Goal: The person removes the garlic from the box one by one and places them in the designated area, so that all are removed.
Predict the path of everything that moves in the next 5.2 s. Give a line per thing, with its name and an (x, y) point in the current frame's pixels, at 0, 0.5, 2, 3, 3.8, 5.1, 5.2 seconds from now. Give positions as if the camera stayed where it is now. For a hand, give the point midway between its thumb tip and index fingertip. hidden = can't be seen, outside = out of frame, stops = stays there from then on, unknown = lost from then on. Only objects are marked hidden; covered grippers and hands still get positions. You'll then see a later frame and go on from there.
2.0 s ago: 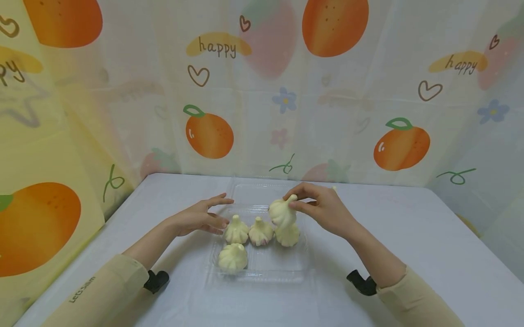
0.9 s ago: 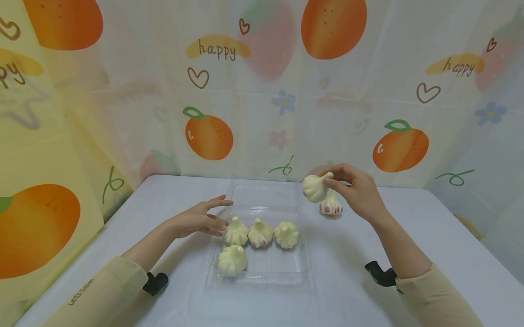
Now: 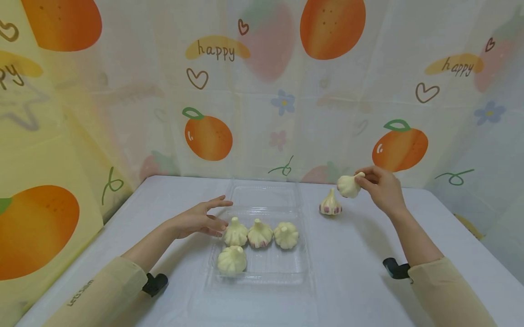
white garlic bulb: (349, 186) (354, 196) (356, 206) stops
right hand: (350, 175) (356, 185) (357, 195) (359, 190) (343, 175) (242, 239) (238, 242)

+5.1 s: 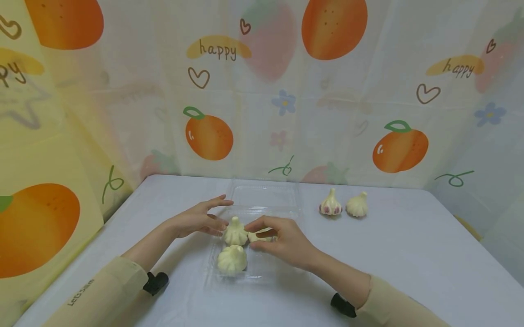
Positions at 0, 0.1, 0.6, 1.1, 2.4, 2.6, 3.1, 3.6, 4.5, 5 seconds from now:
white garlic bulb: (232, 260) (232, 260) (232, 260) (232, 260) (237, 251) (238, 246) (253, 221) (276, 195) (334, 172) (363, 176)
right hand: (242, 238) (239, 242) (233, 251) (232, 253) (238, 239) (241, 234) (256, 211) (281, 187) (339, 165) (371, 167)

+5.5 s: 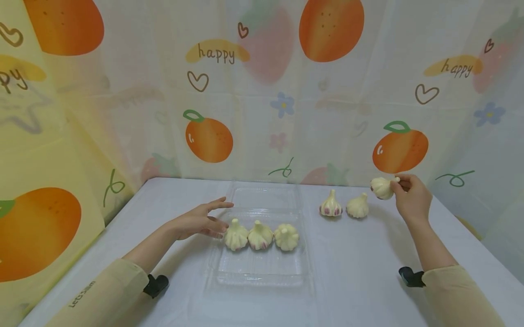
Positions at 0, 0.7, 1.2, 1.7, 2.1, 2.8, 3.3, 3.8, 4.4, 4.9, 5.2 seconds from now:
white garlic bulb: (382, 188) (381, 203) (380, 206) (379, 207) stops
right hand: (389, 180) (385, 192) (383, 196) (382, 197) (382, 197) (380, 197) (378, 196) (380, 183) (336, 186) (302, 203) (287, 215)

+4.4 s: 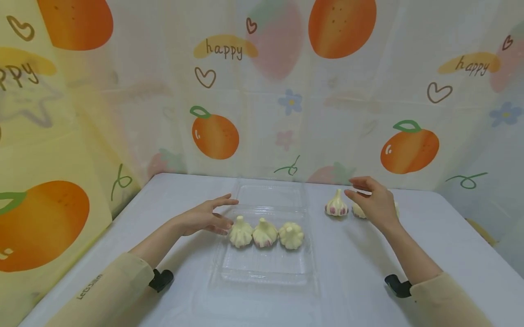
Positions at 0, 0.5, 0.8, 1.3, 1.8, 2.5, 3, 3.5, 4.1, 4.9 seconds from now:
white garlic bulb: (291, 235) (291, 235) (291, 235) (291, 235) (291, 235) (290, 236) (290, 237) (290, 237) (291, 234) (302, 216)
right hand: (342, 186) (307, 202) (292, 214) (282, 224) (281, 228) (281, 231) (282, 232) (282, 231) (285, 226) (300, 207)

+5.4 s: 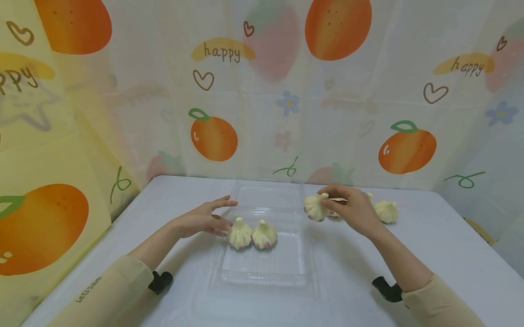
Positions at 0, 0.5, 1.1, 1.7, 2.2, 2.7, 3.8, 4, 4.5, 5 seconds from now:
white garlic bulb: (317, 207) (328, 209) (338, 216) (345, 227) (344, 230) (343, 232) stops
right hand: (313, 198) (325, 200) (335, 207) (340, 215) (340, 219) (339, 223) (338, 216) (336, 212) (320, 210) (298, 215)

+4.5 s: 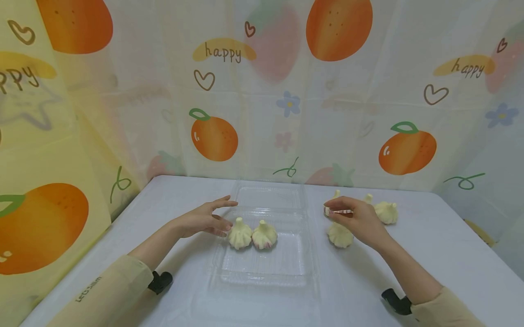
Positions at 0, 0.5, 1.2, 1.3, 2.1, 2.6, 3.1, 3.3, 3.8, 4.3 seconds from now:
right hand: (321, 210) (298, 216) (271, 224) (268, 224) (257, 224) (256, 226) (257, 230) (257, 230) (258, 228) (260, 223)

